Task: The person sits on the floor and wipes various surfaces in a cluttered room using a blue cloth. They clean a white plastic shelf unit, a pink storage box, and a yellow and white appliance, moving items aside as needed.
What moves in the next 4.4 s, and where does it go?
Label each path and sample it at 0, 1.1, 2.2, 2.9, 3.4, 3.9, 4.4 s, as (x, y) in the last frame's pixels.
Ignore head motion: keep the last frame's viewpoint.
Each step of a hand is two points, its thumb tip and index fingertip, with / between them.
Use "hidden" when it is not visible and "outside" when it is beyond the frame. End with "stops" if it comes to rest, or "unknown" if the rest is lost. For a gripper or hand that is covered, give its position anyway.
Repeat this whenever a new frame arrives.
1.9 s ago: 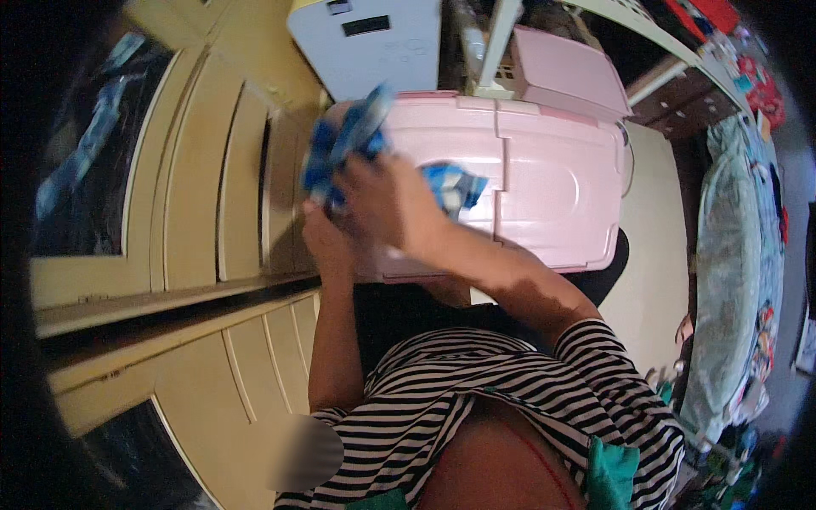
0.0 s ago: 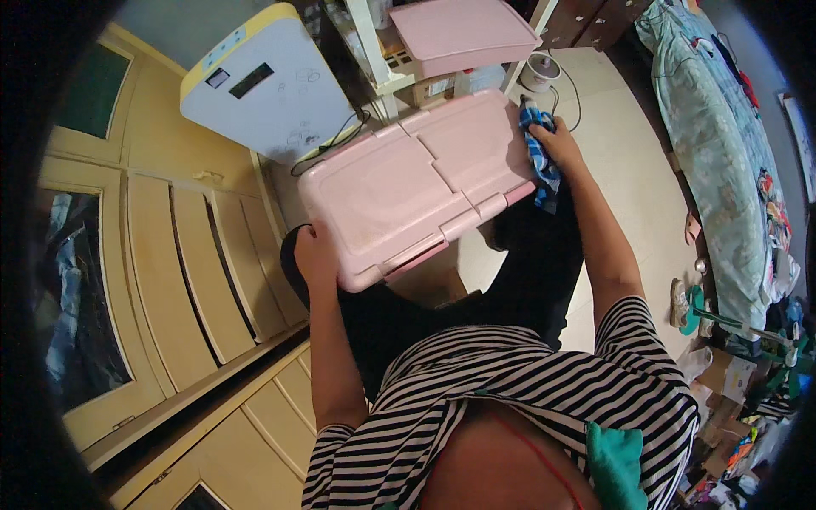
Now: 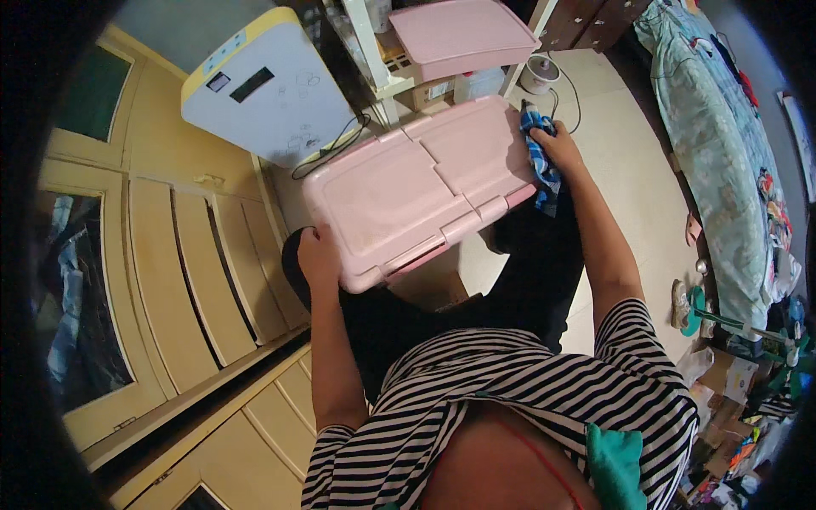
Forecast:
blue plaid cloth: (542, 156) (543, 177) (527, 170) (483, 250) (509, 235) (485, 220) (497, 232)
pink storage box with hinged lid: (422, 191) (447, 189) (454, 179) (466, 169) (462, 178) stops
left hand: (321, 219)/(321, 234) (376, 204)/(370, 215) (402, 234)/(398, 230) (457, 187)/(449, 171) (491, 235)/(482, 206) (523, 230)/(519, 197) (460, 249)/(463, 243)
right hand: (532, 131)/(548, 126) (536, 158)/(555, 152) (536, 158)/(541, 155) (483, 227)/(496, 208) (509, 203)/(511, 198) (505, 199)/(506, 197) (507, 193)/(507, 190)

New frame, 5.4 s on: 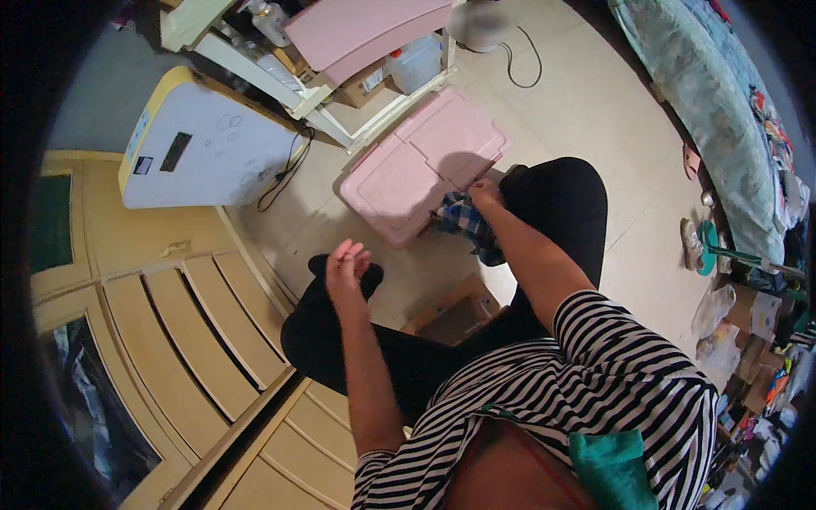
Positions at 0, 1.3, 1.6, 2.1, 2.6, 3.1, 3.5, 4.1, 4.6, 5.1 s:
blue plaid cloth: (465, 223) (457, 161) (466, 142) (468, 136) (472, 154) (493, 180) (498, 173) (485, 226) (489, 202) (486, 206)
pink storage box with hinged lid: (423, 166) (412, 159) (408, 161) (410, 161) (413, 162) (424, 168) (425, 155) (434, 167) stops
left hand: (348, 255)/(348, 242) (431, 224)/(427, 202) (441, 227)/(432, 206) (438, 225)/(441, 205) (443, 230)/(439, 210) (440, 226)/(438, 202) (421, 184)/(407, 165) (416, 189)/(400, 184) (449, 219)/(446, 193) (473, 238)/(470, 232)
right hand: (467, 186)/(473, 186) (435, 126)/(431, 118) (429, 119)/(427, 114) (427, 118)/(427, 115) (452, 107)/(462, 96) (501, 130)/(515, 140) (484, 134)/(492, 134) (437, 238)/(440, 230) (444, 205)/(446, 196) (433, 219)/(434, 207)

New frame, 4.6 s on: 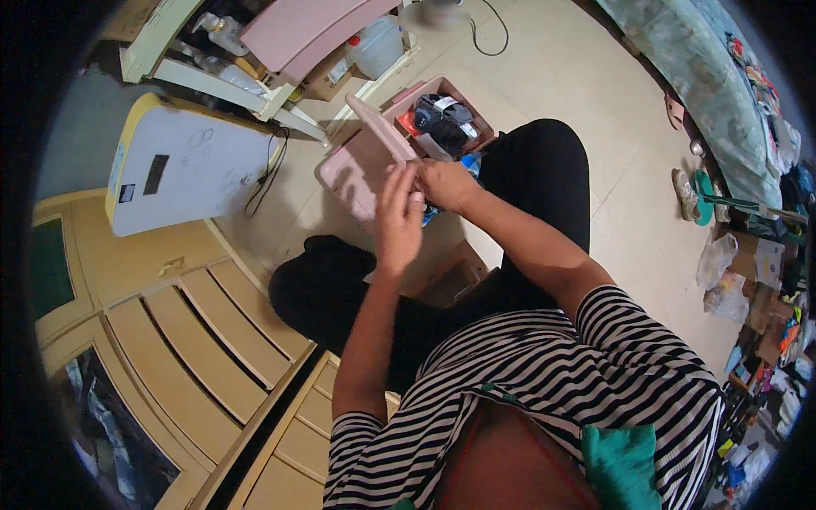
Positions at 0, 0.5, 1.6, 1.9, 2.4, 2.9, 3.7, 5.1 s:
blue plaid cloth: (462, 172) (459, 177) (448, 198) (449, 199) (449, 198) (437, 223) (453, 186) (460, 192)
pink storage box with hinged lid: (403, 153) (406, 152) (409, 152) (405, 153) (403, 157) (400, 152) (391, 117) (389, 124)
left hand: (419, 194)/(413, 169) (447, 209)/(443, 204) (380, 216)/(389, 225) (390, 219)/(395, 227) (401, 227)/(402, 225) (404, 204)/(393, 181) (418, 188)/(422, 181) (418, 183)/(422, 173)
right hand: (417, 182)/(418, 173) (408, 198)/(409, 186) (407, 206)/(406, 189) (409, 209)/(404, 189) (408, 210)/(403, 191) (415, 201)/(410, 191) (438, 154)/(444, 138) (459, 159)/(467, 148)

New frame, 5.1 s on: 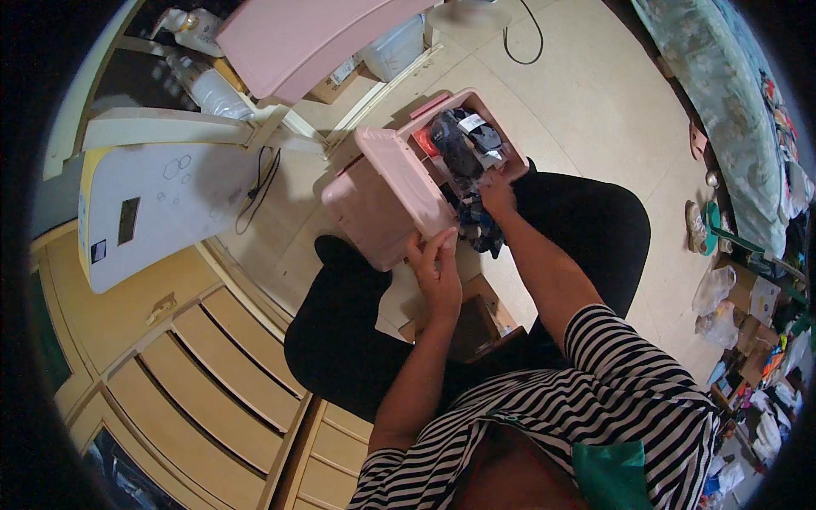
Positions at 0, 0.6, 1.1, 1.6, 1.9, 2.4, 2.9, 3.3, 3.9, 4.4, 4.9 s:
blue plaid cloth: (478, 222) (471, 217) (483, 223) (487, 248) (469, 267) (459, 246) (467, 251) (451, 250) (401, 277) (404, 257) (396, 247)
pink storage box with hinged lid: (421, 178) (418, 165) (418, 162) (426, 189) (431, 196) (434, 204) (431, 202) (412, 182) stops
left hand: (447, 244)/(452, 231) (450, 244)/(451, 234) (459, 244)/(463, 232) (458, 240)/(457, 218) (454, 247)/(446, 214) (457, 255)/(440, 220) (453, 260)/(448, 237) (469, 265)/(449, 237) (405, 261)/(402, 234) (442, 275)/(452, 254) (452, 265)/(453, 234)
right hand: (480, 185)/(489, 171) (463, 174)/(453, 148) (466, 198)/(457, 178) (449, 233)/(454, 217) (449, 236)/(446, 214) (451, 234)/(455, 202) (464, 214)/(473, 202) (449, 221)/(447, 224) (460, 231)/(459, 232) (445, 235)/(436, 243) (445, 201)/(439, 207)

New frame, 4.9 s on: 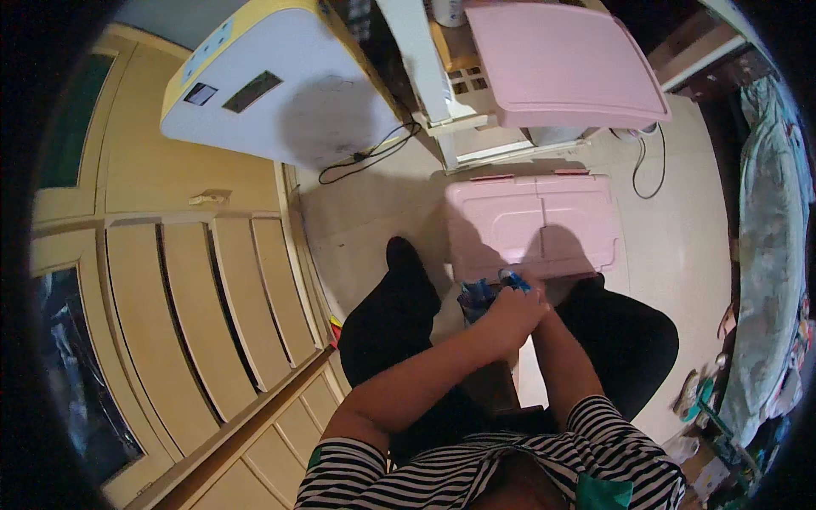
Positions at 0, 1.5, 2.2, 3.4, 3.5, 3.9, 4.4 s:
blue plaid cloth: (487, 293) outside outside outside stops
left hand: (524, 334)/(540, 311) (313, 316)/(311, 307) (316, 336)/(312, 329) (336, 327)/(333, 318) (337, 329)/(334, 321) (326, 359)/(322, 352) (387, 347)/(379, 332)

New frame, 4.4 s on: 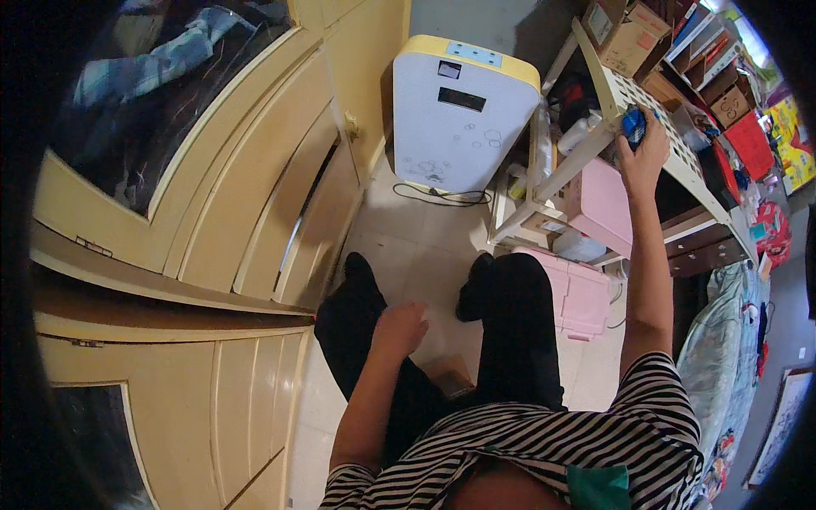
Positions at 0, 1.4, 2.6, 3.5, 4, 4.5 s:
blue plaid cloth: (632, 126) (533, 80) (530, 124) (484, 63) (474, 86) (437, 163)
yellow and white air purifier: (459, 117) (455, 115) (462, 116) (455, 112) (457, 117) (438, 184)
left hand: (424, 324)/(421, 311) (446, 257)/(443, 246) (453, 242)/(450, 229) (439, 216)/(436, 201) (426, 157)/(438, 162) (398, 190)/(420, 173)
right hand: (624, 134)/(641, 105) (525, 99)/(530, 67) (554, 100)/(552, 103) (470, 43)/(485, 40) (460, 74)/(474, 62) (424, 180)/(431, 152)

